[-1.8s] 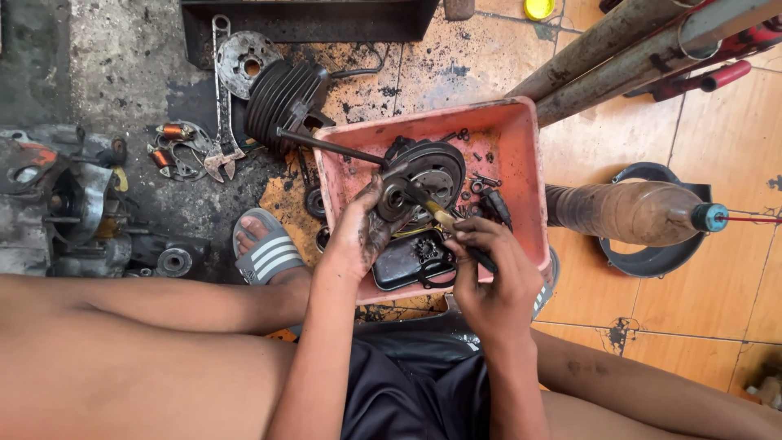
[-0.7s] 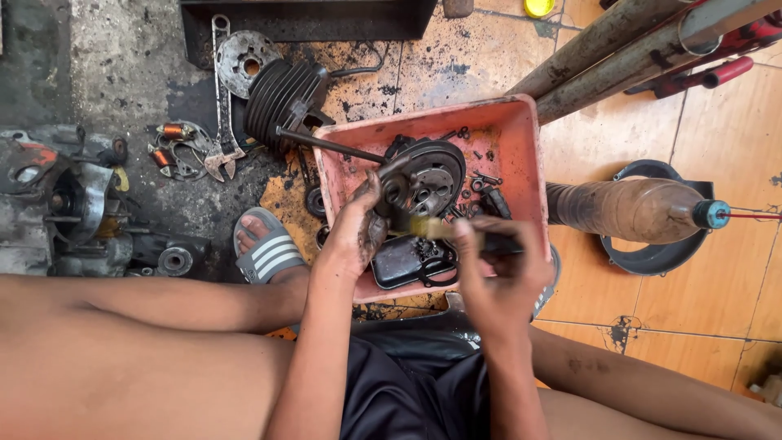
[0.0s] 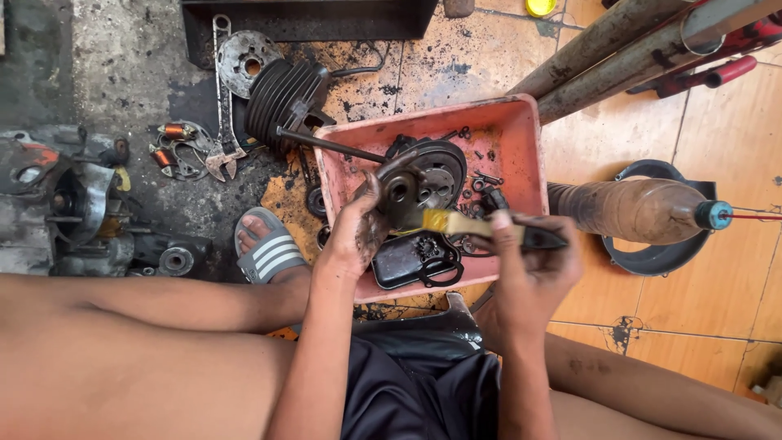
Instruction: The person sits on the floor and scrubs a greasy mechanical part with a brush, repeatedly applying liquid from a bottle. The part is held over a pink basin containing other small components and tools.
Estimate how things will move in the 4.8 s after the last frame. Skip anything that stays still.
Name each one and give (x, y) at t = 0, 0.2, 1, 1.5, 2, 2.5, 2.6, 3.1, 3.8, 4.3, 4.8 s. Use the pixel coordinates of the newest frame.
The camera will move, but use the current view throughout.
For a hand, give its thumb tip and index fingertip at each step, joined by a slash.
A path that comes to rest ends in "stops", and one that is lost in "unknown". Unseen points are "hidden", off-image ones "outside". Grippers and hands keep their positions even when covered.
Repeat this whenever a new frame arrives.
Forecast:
paintbrush with gold ferrule: (474, 227) (476, 227) (458, 242) (454, 240) (465, 228) (430, 240) (451, 236) (453, 234) (443, 241) (436, 244) (490, 223)
left hand: (373, 178)/(390, 176) (371, 183)/(390, 179) (364, 179)/(382, 175) (365, 179)/(384, 178) (367, 182)/(390, 179) (381, 192)/(396, 190) (384, 193)/(397, 191) (374, 181)/(390, 179) (360, 182)/(387, 175) (365, 187)/(388, 180) (383, 172)/(403, 167)
right hand: (504, 214)/(521, 226) (503, 216)/(521, 228) (460, 249)/(485, 256) (461, 246)/(483, 261) (476, 244)/(484, 270) (449, 272)/(449, 280) (470, 261)/(471, 273) (466, 250)/(462, 273) (455, 259)/(454, 279) (442, 259)/(457, 278) (519, 223)/(545, 238)

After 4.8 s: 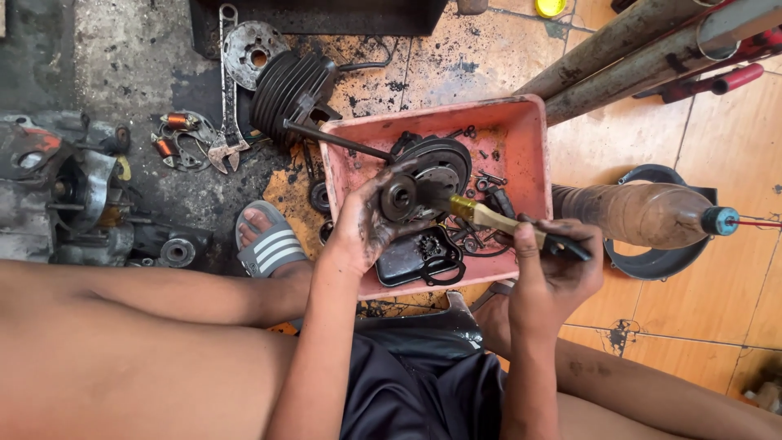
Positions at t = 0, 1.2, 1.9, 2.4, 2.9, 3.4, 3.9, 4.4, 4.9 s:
paintbrush with gold ferrule: (499, 221) (455, 214) (476, 229) (457, 238) (486, 229) (485, 227) (497, 230) (530, 225) (515, 224)
round greasy metal gear with shaft: (400, 199) (392, 201) (395, 201) (396, 205) (401, 203) (399, 205) (392, 210) (418, 213) (441, 214)
left hand: (390, 168)/(410, 163) (368, 174)/(392, 177) (375, 172)/(394, 176) (372, 174)/(399, 179) (381, 177)/(400, 179) (386, 187)/(399, 185) (381, 173)/(403, 181) (414, 220)/(404, 196) (434, 211)/(430, 182)
right hand: (528, 222)/(553, 237) (477, 212)/(497, 218) (500, 221)/(522, 238) (478, 228)/(502, 234) (503, 224)/(528, 240) (515, 227)/(544, 241) (517, 227)/(544, 246) (566, 226)/(586, 242) (568, 233)/(587, 247)

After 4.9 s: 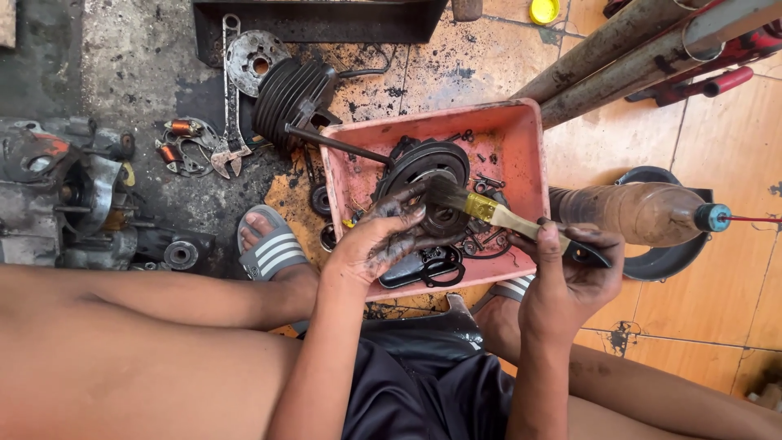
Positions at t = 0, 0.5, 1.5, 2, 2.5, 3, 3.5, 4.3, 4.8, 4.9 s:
paintbrush with gold ferrule: (513, 221) (520, 230) (491, 225) (524, 215) (515, 222) (484, 238) (496, 235) (494, 230) (554, 224) (540, 238)
round greasy metal gear with shaft: (441, 213) (436, 204) (431, 207) (431, 204) (426, 201) (419, 185) (424, 183) (418, 192) (429, 206) (427, 206)
left hand: (434, 209)/(430, 182) (410, 203)/(424, 168) (404, 209)/(417, 181) (407, 216)/(417, 188) (402, 213)/(411, 176) (399, 205)/(407, 168) (406, 209)/(412, 166) (403, 210)/(413, 164) (412, 233)/(421, 187) (413, 232)/(420, 185)
right hand: (565, 229)/(584, 243) (572, 237)/(595, 251) (528, 240)/(559, 258) (548, 238)/(585, 261) (548, 251)/(581, 272) (497, 255)/(526, 272) (533, 245)/(564, 267) (527, 234)/(556, 252) (589, 261)/(622, 283) (587, 261)/(621, 276)

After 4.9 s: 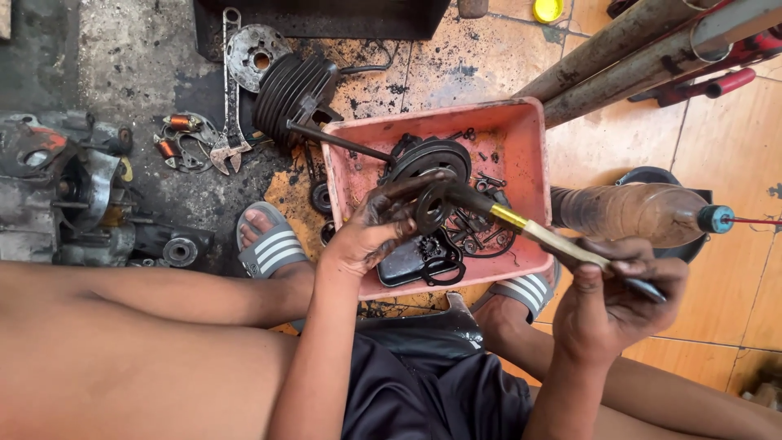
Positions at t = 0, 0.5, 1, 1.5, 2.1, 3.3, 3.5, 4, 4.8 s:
paintbrush with gold ferrule: (547, 238) (508, 221) (481, 220) (484, 218) (462, 218) (469, 222) (459, 226) (458, 221) (461, 215)
round greasy metal gear with shaft: (433, 205) (426, 204) (410, 188) (417, 194) (418, 189) (407, 200) (415, 203) (413, 203) (408, 190)
left hand: (418, 231)/(426, 184) (421, 232)/(427, 179) (397, 200)/(401, 160) (400, 224)/(398, 178) (428, 211)/(419, 157) (403, 229)/(408, 172) (406, 236)/(413, 176) (403, 225)/(421, 171) (407, 218)/(416, 170)
right hand: (595, 262)/(629, 277) (558, 224)/(586, 238) (502, 235)/(535, 251) (522, 219)/(534, 233) (482, 225)/(476, 236) (509, 219)/(517, 229) (486, 226)/(488, 237) (484, 222)/(490, 230) (484, 207)/(490, 217)

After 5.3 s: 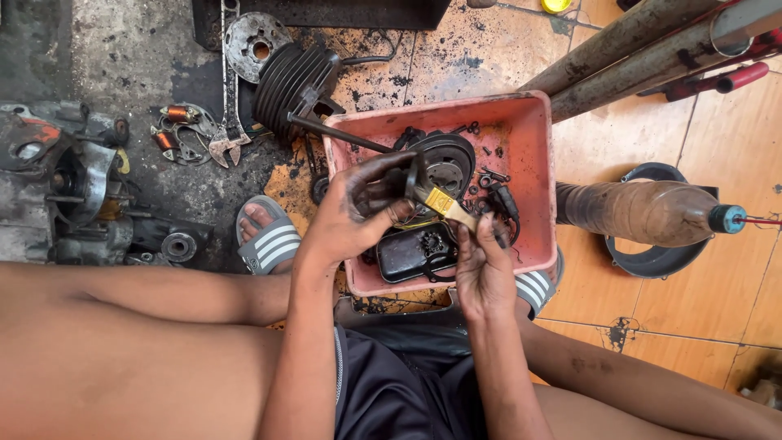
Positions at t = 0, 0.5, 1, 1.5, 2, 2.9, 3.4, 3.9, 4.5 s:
paintbrush with gold ferrule: (457, 213) (456, 218) (454, 224) (469, 219) (507, 214) (485, 229) (485, 250) (471, 243) (470, 225)
round greasy metal gear with shaft: (412, 183) (393, 186) (411, 199) (383, 169) (398, 172) (404, 178) (413, 184) (417, 189) (411, 178)
left hand: (416, 209)/(415, 160) (394, 164)/(400, 175) (414, 239)/(416, 170) (390, 212)/(367, 114) (409, 208)/(395, 131) (400, 199)/(395, 140) (401, 198)/(408, 160) (413, 217)/(420, 170) (402, 188)/(385, 128)
right hand: (483, 221)/(488, 222) (468, 244)/(507, 255) (469, 225)/(463, 230) (489, 220)/(486, 221) (553, 232)/(577, 235) (511, 248)/(559, 268) (494, 285)/(557, 306) (480, 270)/(530, 292) (469, 256)/(519, 272)

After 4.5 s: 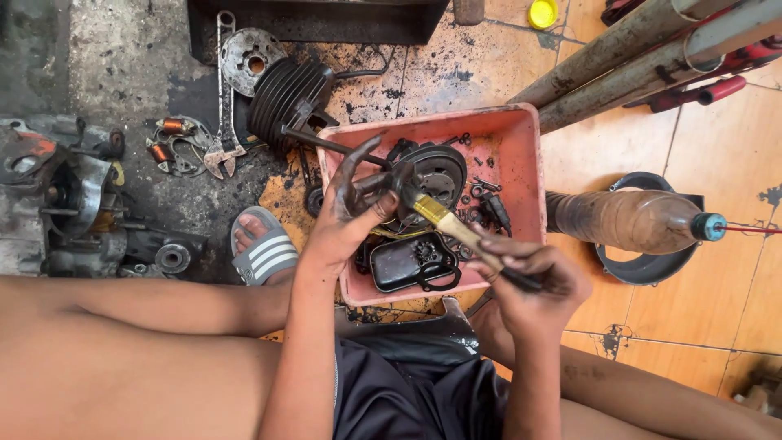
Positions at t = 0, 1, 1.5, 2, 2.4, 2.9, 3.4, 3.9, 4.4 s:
paintbrush with gold ferrule: (462, 233) (457, 237) (452, 243) (465, 216) (470, 219) (480, 222) (476, 226) (485, 230) (488, 222)
round greasy metal gear with shaft: (403, 188) (402, 206) (413, 215) (406, 196) (410, 198) stops
left hand: (395, 198)/(378, 140) (405, 241)/(387, 149) (410, 257)/(397, 146) (413, 234)/(377, 129) (416, 236)/(378, 130) (418, 239)/(385, 133) (417, 245)/(383, 131) (419, 248)/(387, 136) (417, 240)/(380, 134)
right hand: (462, 264)/(510, 280) (468, 257)/(515, 268) (463, 236)/(453, 244) (509, 228)/(513, 225) (507, 221)/(499, 222) (533, 227)/(502, 216) (523, 222)/(502, 214) (514, 226)/(505, 247) (504, 229)/(507, 225)

